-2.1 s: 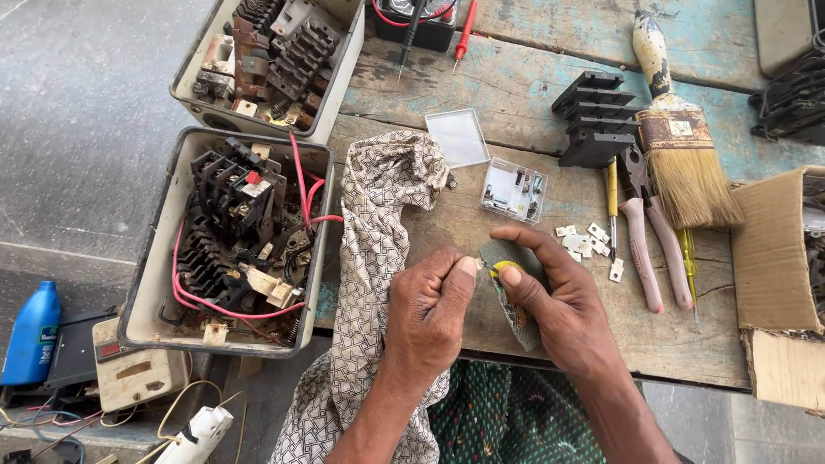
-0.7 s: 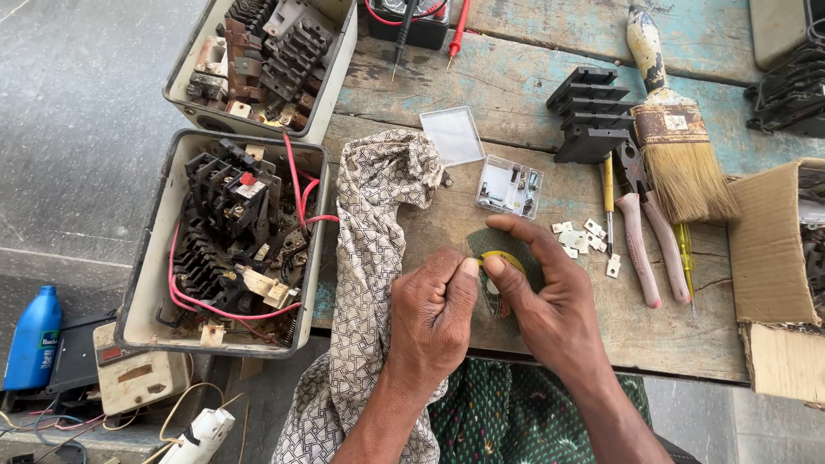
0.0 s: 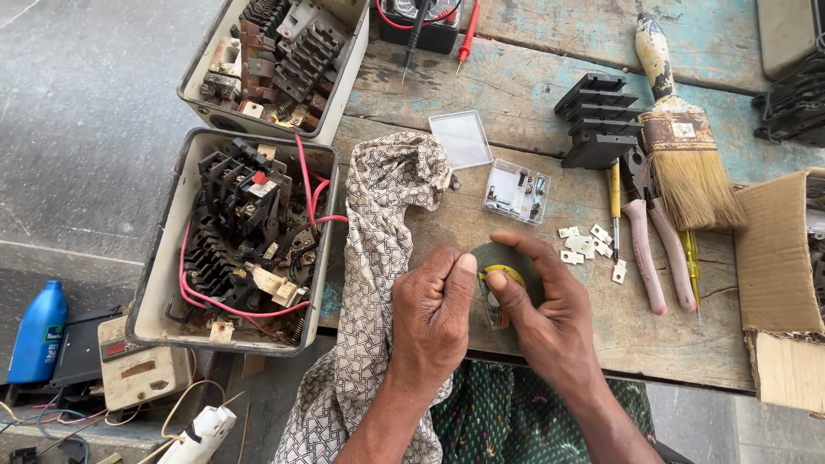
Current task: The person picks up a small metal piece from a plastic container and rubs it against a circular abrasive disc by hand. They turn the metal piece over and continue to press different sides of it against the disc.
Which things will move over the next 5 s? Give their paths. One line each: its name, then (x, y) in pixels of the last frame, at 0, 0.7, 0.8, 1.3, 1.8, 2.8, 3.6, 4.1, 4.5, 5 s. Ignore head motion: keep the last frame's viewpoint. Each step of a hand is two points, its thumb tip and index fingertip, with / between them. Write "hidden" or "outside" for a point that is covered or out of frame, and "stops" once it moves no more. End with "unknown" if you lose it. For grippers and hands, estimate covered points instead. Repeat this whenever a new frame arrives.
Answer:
green abrasive disc with yellow label: (504, 277) (515, 301) (517, 304) (534, 279) (542, 250) (521, 274) (519, 274) (526, 271) (516, 274) (514, 271)
small metal contact piece: (485, 264) (483, 262) (480, 260) (473, 258) (466, 244) (476, 254) (479, 250) (482, 257) (473, 254) (472, 250)
left hand: (469, 257)/(470, 288) (470, 261)/(474, 286) (465, 261)/(470, 288) (463, 262)/(478, 257) (459, 251)/(476, 233) (470, 252)/(477, 248) (470, 255)/(482, 250) (476, 259)/(487, 260) (468, 256)/(477, 258) (466, 253)/(476, 259)
right hand: (490, 281)/(497, 238) (500, 299)/(504, 259) (502, 303)/(507, 264) (543, 279)/(564, 224) (549, 263)/(536, 239) (472, 322)/(513, 239) (469, 315)/(512, 227) (493, 283)/(514, 229) (485, 277)/(505, 233) (487, 270)/(501, 231)

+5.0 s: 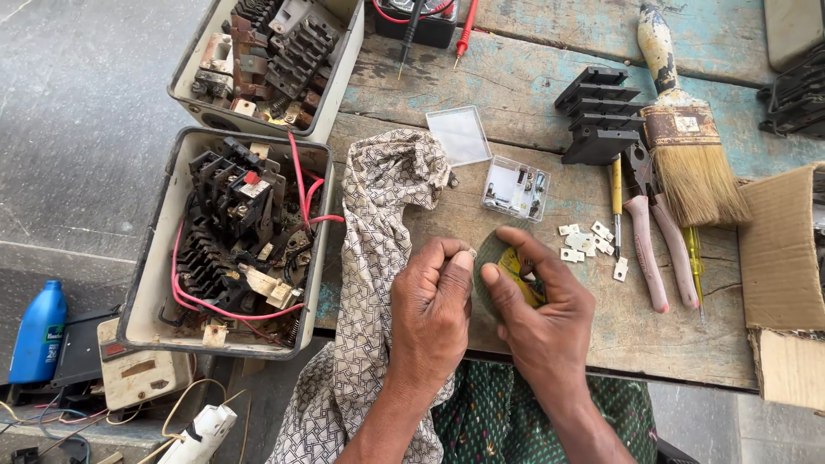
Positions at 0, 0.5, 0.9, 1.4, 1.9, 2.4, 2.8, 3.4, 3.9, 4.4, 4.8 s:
green abrasive disc with yellow label: (514, 275) (546, 261) (531, 267) (527, 268) (524, 268) (523, 253) (526, 253) (520, 233) (539, 255) (530, 263) (529, 259)
small metal contact piece: (472, 253) (476, 258) (481, 261) (481, 265) (478, 265) (476, 261) (479, 261) (485, 264) (476, 258) (480, 263) (481, 266)
right hand: (487, 273)/(501, 234) (518, 260)/(545, 214) (505, 270)/(542, 214) (497, 273)/(526, 218) (494, 273)/(525, 218) (494, 258)/(525, 208) (497, 252)/(528, 205) (491, 274)/(494, 248) (526, 263)/(541, 225) (509, 272)/(546, 211) (507, 262)/(555, 201)

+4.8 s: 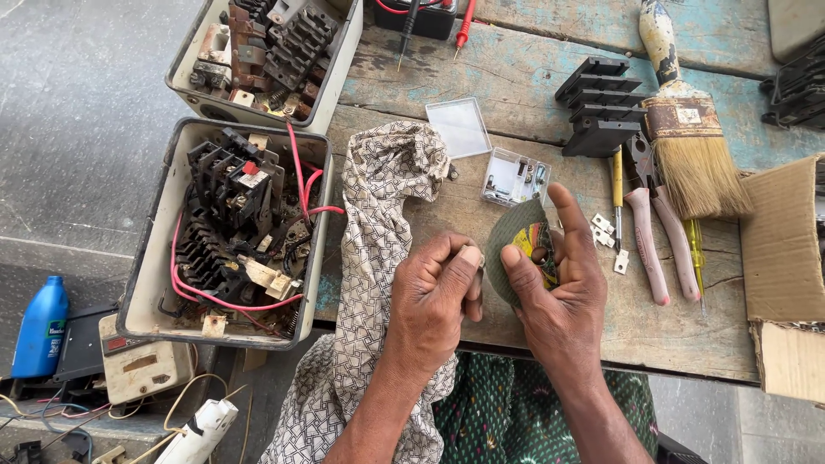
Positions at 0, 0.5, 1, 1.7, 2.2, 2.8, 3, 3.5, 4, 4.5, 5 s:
green abrasive disc with yellow label: (528, 249) (523, 225) (518, 242) (523, 223) (522, 223) (530, 220) (526, 220) (537, 253) (536, 233) (531, 239) (536, 250)
small metal contact piece: (480, 256) (478, 260) (472, 259) (483, 265) (491, 259) (500, 250) (494, 248) (488, 246) (490, 257) (483, 250) (486, 251)
left hand: (474, 253)/(487, 262) (474, 255)/(485, 268) (468, 248)/(479, 260) (484, 261)/(490, 277) (500, 265)/(499, 280) (498, 266)/(501, 267) (490, 262)/(495, 268) (486, 260)/(491, 270) (489, 269)/(495, 276) (482, 265)/(487, 271) (482, 267)/(489, 274)
right hand: (507, 252)/(556, 190) (498, 234)/(535, 178) (495, 248)/(531, 188) (506, 225)/(548, 167) (513, 254)/(508, 238) (516, 243)/(511, 235) (506, 243)/(502, 233) (515, 263)/(559, 199) (513, 242)/(556, 180) (510, 244)/(551, 187) (519, 253)/(567, 193)

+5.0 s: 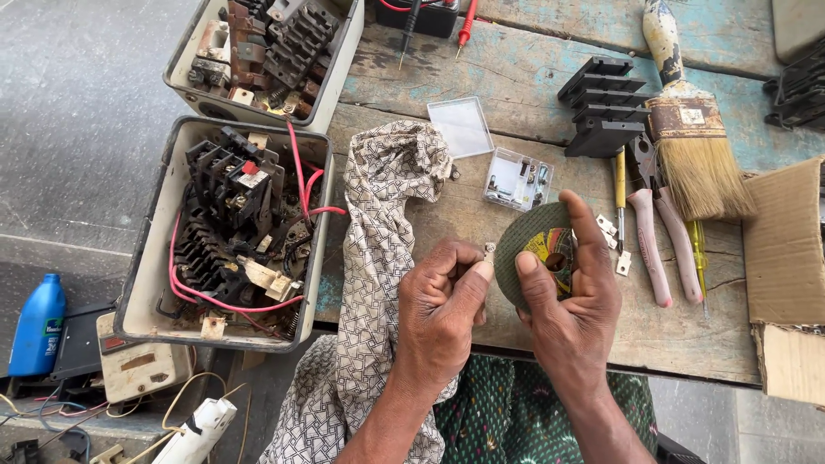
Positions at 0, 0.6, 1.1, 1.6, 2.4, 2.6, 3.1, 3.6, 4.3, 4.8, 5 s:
green abrasive disc with yellow label: (540, 251) (538, 242) (537, 241) (530, 265) (540, 224) (536, 229) (522, 244) (539, 258) (537, 259) (532, 262) (535, 237)
small metal contact piece: (490, 251) (488, 255) (489, 255) (485, 251) (498, 262) (500, 268) (490, 251) stops
left hand: (485, 268)/(493, 275) (488, 271)/(491, 279) (489, 271)/(494, 278) (481, 266)/(490, 268) (492, 279)/(492, 288) (493, 278)/(495, 285) (486, 256)/(492, 253) (485, 253)/(488, 264) (483, 254)/(494, 264) (481, 251)/(491, 265) (486, 255)/(490, 274)
right hand: (524, 254)/(572, 193) (518, 249)/(559, 193) (520, 249)/(555, 193) (513, 267)/(549, 208) (522, 258)/(514, 238) (509, 269)/(512, 254) (498, 272)/(500, 258) (517, 275)/(569, 209) (515, 269)/(564, 207) (509, 269)/(557, 209) (513, 248)/(567, 192)

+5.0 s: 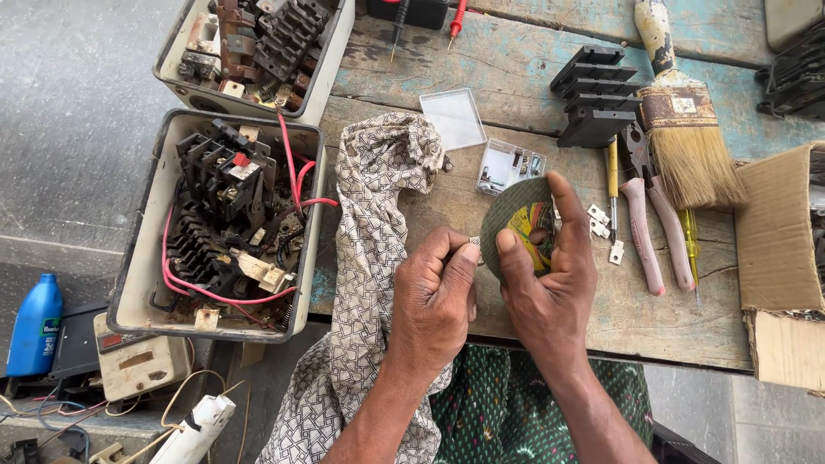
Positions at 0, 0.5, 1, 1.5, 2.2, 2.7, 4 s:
green abrasive disc with yellow label: (523, 228) (519, 253) (524, 244) (524, 242) (517, 261) (520, 258) (522, 248)
right hand: (502, 239)/(555, 182) (497, 261)/(546, 201) (503, 253)/(551, 195) (503, 253)/(557, 192) (498, 268)/(548, 212) (498, 264)/(553, 209) (500, 255)/(559, 204)

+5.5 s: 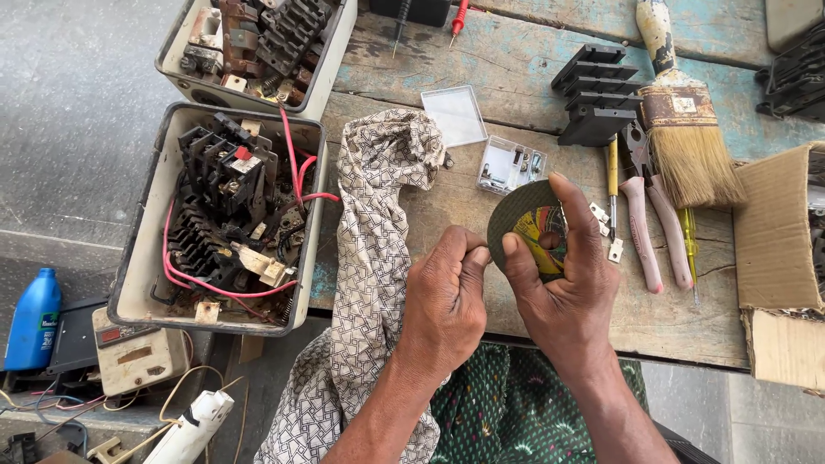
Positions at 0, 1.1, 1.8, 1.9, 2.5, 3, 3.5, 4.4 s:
green abrasive disc with yellow label: (532, 231) (533, 246) (532, 228) (529, 212) (531, 233) (531, 230) (561, 237) (505, 220)
small metal contact piece: hidden hidden (490, 258) (493, 256) (487, 255) (487, 253) (493, 239) (503, 253)
left hand: (487, 248)/(488, 253) (482, 245)/(482, 256) (484, 251)/(487, 262) (488, 250)/(488, 261) (483, 247)/(482, 259) (482, 246)/(481, 254) (480, 242)/(483, 260) (497, 253)/(504, 245)
right hand: (509, 243)/(561, 187) (510, 251)/(555, 196) (510, 238)/(559, 175) (508, 226)/(553, 165) (507, 243)/(544, 180) (507, 242)/(552, 181) (541, 244)/(582, 188) (513, 269)/(516, 244)

